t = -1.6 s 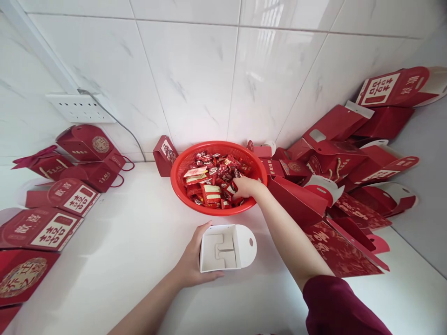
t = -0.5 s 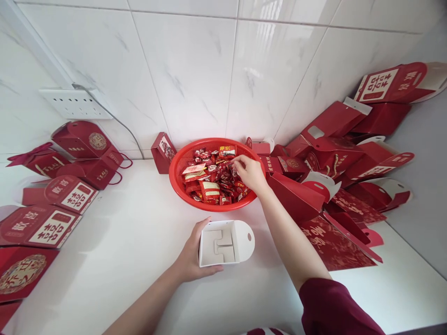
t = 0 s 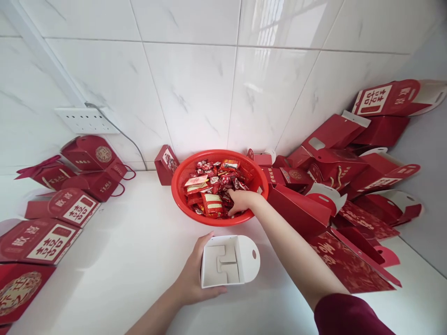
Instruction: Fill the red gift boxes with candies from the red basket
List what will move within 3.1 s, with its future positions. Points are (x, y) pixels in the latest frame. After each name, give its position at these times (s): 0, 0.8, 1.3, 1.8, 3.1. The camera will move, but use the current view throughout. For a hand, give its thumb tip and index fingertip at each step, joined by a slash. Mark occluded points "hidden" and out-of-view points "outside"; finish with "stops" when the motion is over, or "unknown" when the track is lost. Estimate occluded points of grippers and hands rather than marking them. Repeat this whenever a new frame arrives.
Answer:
right hand: (230, 217)/(228, 194) (227, 187)/(219, 182) (242, 193)/(235, 194) unknown

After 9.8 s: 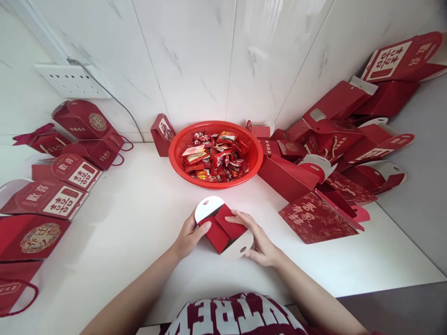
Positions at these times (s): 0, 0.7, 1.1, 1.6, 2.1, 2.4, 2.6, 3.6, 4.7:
small red gift box with rounded flaps: (223, 228) (222, 229) (201, 222) (174, 212) (157, 205) (156, 205) (152, 203) (54, 136) (50, 135)
left hand: (209, 222)/(209, 203) (224, 247)/(225, 212) (202, 247)/(223, 219) (187, 223)/(193, 206) (162, 212)/(160, 198) (157, 215)/(156, 198) (154, 213)/(151, 195) (74, 129)/(39, 126) (80, 123)/(36, 119)
right hand: (243, 257)/(237, 213) (232, 232)/(231, 207) (231, 240)/(223, 216) (235, 237)/(229, 218) (234, 238)/(228, 219) (233, 237)/(228, 219) (233, 236)/(227, 218) (235, 227)/(235, 205) (235, 223)/(231, 206)

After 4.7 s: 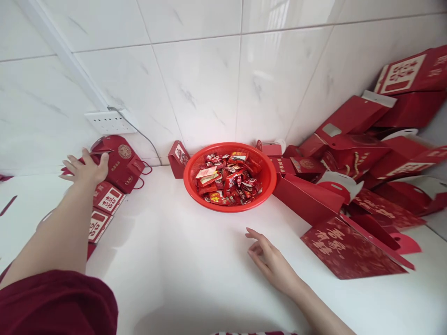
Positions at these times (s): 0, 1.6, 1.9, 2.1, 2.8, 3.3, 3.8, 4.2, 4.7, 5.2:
red gift box with cord handle: (418, 197) hidden hidden (249, 246) (241, 251) (248, 253) (240, 254) (245, 253) (244, 254) (239, 251)
left hand: (115, 155)/(84, 154) (255, 286)/(265, 259) (238, 266)/(244, 256) (209, 238)/(213, 235) (228, 254)/(233, 249) (221, 241)/(223, 239) (225, 250)/(233, 224) (241, 295)/(227, 219) (242, 288)/(226, 220) (243, 285)/(221, 215)

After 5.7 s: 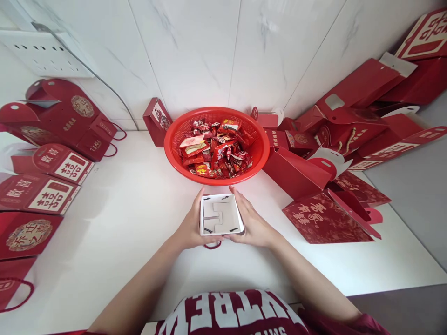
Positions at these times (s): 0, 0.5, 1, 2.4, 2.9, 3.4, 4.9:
left hand: (223, 243)/(203, 188) (220, 253)/(199, 189) (221, 242)/(204, 187) (223, 243)/(196, 186) (218, 243)/(209, 194) stops
right hand: (225, 240)/(235, 191) (220, 248)/(232, 194) (218, 242)/(230, 191) (218, 242)/(220, 201) (266, 190)/(259, 194) unknown

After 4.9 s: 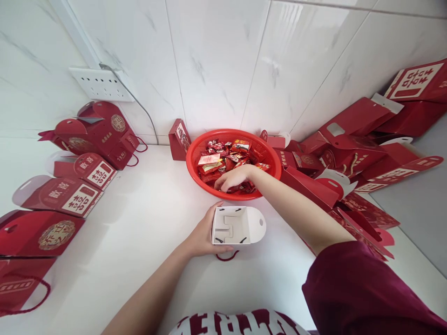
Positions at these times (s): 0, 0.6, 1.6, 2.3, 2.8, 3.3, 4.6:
dark pink wrapped candy: hidden (242, 180) (248, 177) (250, 177) (251, 181) (243, 171) (225, 225)
right hand: (227, 191)/(219, 190) (238, 185)/(238, 186) (249, 176)/(247, 152) (250, 171)/(246, 152) (249, 173)/(249, 150) (243, 175)/(241, 155) unknown

